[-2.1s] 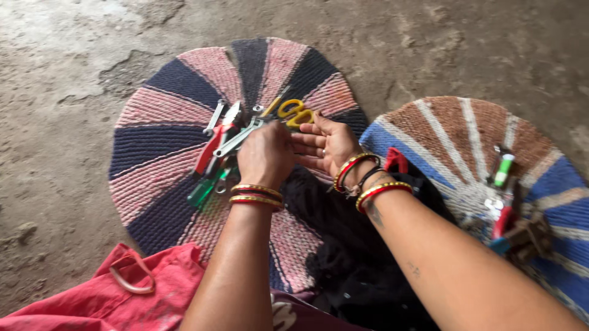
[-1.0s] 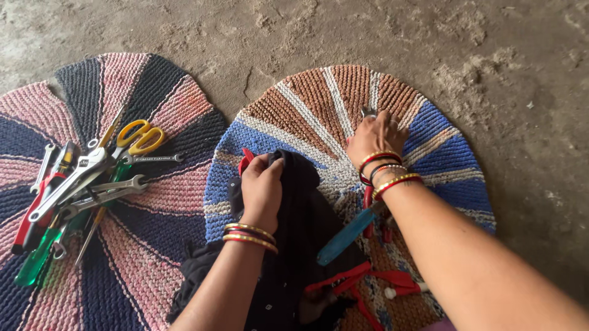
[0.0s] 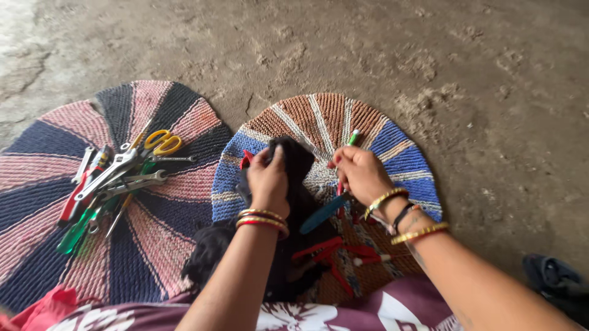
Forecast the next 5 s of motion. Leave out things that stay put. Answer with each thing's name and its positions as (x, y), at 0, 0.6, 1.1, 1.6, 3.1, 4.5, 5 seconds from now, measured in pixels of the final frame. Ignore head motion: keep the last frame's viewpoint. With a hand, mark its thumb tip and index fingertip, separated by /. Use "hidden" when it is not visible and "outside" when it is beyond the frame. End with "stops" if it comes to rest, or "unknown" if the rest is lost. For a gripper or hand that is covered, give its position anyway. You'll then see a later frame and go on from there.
black cloth with white specks: (281, 230) (278, 239) (291, 240) (282, 241) (286, 243) (300, 243) (313, 249)
small silver wrench with red label: (363, 148) (428, 194) (443, 170) (421, 175) (435, 193) (454, 191) (443, 190)
left hand: (279, 147)/(278, 145) (380, 202)/(373, 200) (388, 210)/(397, 200) (392, 200)/(400, 197) (385, 203)/(390, 192) (409, 204)/(396, 203) (418, 191)/(415, 168)
right hand: (337, 156)/(333, 169) (422, 167)/(417, 168) (438, 143)/(425, 150) (407, 154)/(402, 160) (454, 123)/(436, 152) (476, 130)/(455, 157) (428, 148)/(424, 167)

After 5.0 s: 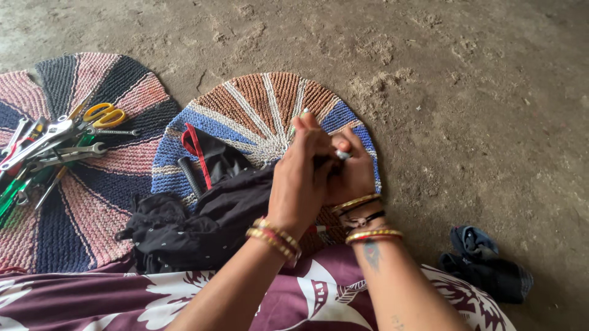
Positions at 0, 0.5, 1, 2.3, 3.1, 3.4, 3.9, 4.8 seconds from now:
black cloth with white specks: (230, 210) (225, 206) (217, 208) (219, 211) (221, 205) stops
small silver wrench with red label: (341, 154) (354, 159) (324, 146) (320, 159) (321, 160) (323, 159) (322, 161) (318, 161)
left hand: (329, 159)/(323, 137) (331, 180)/(325, 160) (302, 167)/(311, 155) (309, 168)/(309, 178) (312, 170)/(312, 178) (313, 171)/(313, 180) (315, 176)/(311, 182) (313, 165)/(310, 180)
right hand: (348, 124)/(341, 140) (383, 109)/(383, 142) (341, 104)/(329, 120) (327, 123)/(321, 140) (327, 122)/(322, 141) (327, 122)/(322, 140) (325, 125)/(320, 142) (324, 130)/(316, 145)

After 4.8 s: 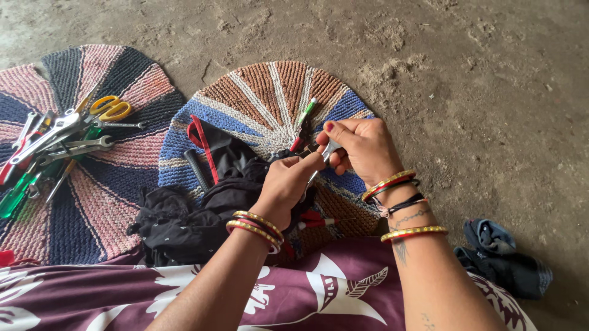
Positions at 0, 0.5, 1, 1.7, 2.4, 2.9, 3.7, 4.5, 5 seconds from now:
small silver wrench with red label: (325, 156) (327, 151) (318, 160) (310, 147) (310, 144) (326, 158) (318, 149) (325, 151) (321, 155)
left hand: (320, 160)/(317, 175) (303, 157)/(305, 162) (300, 156)/(302, 151) (303, 140)/(315, 138) (300, 137)/(315, 126) (313, 158)/(317, 144) (309, 165)/(312, 155) (315, 169)/(321, 168) (314, 170)/(318, 173)
right hand: (331, 123)/(323, 139) (320, 140)/(315, 154) (314, 158)/(312, 170) (308, 151)/(300, 155) (309, 145)/(303, 150) (329, 159)/(324, 158) (328, 128)/(322, 123) (332, 131)/(325, 127) (330, 134)/(323, 129)

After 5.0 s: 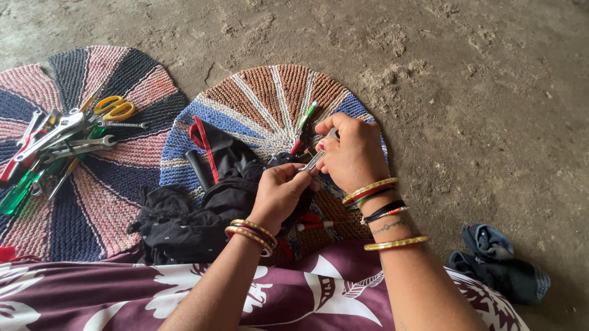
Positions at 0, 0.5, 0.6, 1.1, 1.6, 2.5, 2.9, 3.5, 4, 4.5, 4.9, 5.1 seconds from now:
black cloth with white specks: (225, 204) (222, 204) (222, 203) (224, 202) (223, 202) (222, 203) (208, 206) (208, 203) (210, 203) stops
small silver wrench with red label: (318, 157) (316, 157) (315, 156) (317, 158) (315, 160) (314, 160) (300, 152) (310, 153) (310, 153) (301, 152) stops
left hand: (312, 173)/(316, 176) (303, 172)/(315, 174) (302, 169)/(314, 175) (299, 169)/(314, 181) (308, 175)/(314, 183) (303, 172)/(311, 183) (269, 149)/(288, 163) (280, 158)/(288, 150) (286, 162)/(292, 152) (283, 149)/(291, 152) (278, 151)/(286, 153) (278, 151)/(286, 147)
right hand: (326, 137)/(320, 132) (324, 135)/(319, 132) (324, 136)/(318, 131) (326, 137)/(319, 135) (323, 139)/(316, 137) (323, 138)/(316, 137) (317, 153)/(321, 151) (342, 148)/(325, 150) (333, 142)/(325, 147) (316, 142)/(316, 143) stops

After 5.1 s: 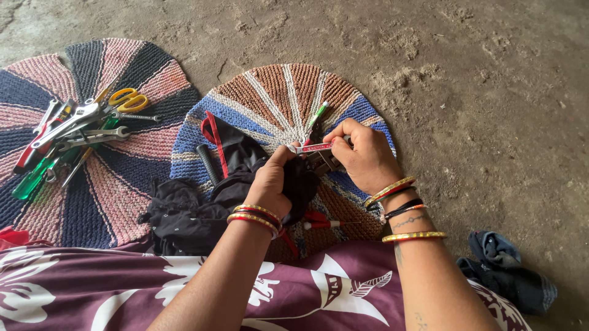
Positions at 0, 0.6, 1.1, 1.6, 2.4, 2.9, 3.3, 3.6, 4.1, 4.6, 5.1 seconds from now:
black cloth with white specks: (228, 198) (228, 196) (229, 196) (232, 196) (228, 194) (232, 195) (229, 194) (233, 194) (268, 206) (274, 200) (264, 218)
small silver wrench with red label: (317, 147) (321, 163) (314, 153) (317, 150) (321, 145) (324, 142) (328, 139) (325, 140) hidden hidden hidden
left hand: (293, 148)/(300, 145) (301, 152)/(310, 154) (307, 147)/(303, 134) (311, 127)/(304, 136) (323, 141)/(311, 137) (319, 129)/(310, 146) (322, 131)/(321, 139) (317, 114)/(315, 139) (323, 131)/(312, 137) (308, 117)/(297, 128) (337, 147)/(327, 133)
right hand: (333, 141)/(331, 142) (321, 167)/(323, 163) (317, 161)/(314, 165) (318, 153)/(322, 154) (323, 154)/(319, 156) (319, 151)/(323, 156) (328, 143)/(334, 146) (326, 142)/(330, 148) (326, 146)/(333, 155) (322, 146)/(329, 156) (333, 149)/(327, 154)

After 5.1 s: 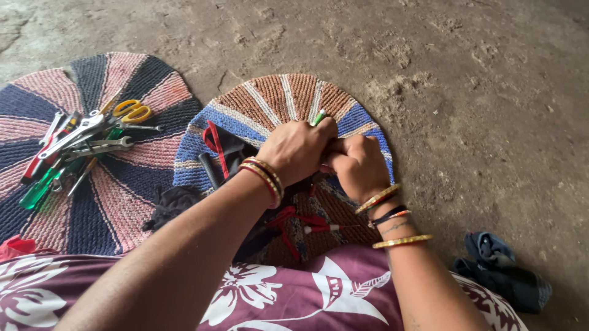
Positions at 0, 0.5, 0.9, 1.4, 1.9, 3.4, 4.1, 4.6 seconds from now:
black cloth with white specks: (262, 221) (231, 198) (226, 198) (229, 197) (233, 201) (231, 202) (233, 199) (238, 202)
small silver wrench with red label: hidden hidden (324, 137) (315, 149) (351, 158) (344, 148) (317, 143) (329, 142)
left hand: (333, 150)/(323, 137) (283, 104)/(285, 129) (281, 131)/(296, 137) (319, 140)/(315, 129) (328, 155)/(337, 161) (288, 145)/(301, 148) (304, 125)/(300, 121) (315, 117)/(310, 112)
right hand: (328, 152)/(323, 158) (320, 147)/(318, 150) (331, 141)/(324, 147) (316, 157)/(310, 158) (364, 131)/(358, 134) (357, 140)/(360, 145) (322, 145)/(316, 151) (334, 145)/(327, 142)

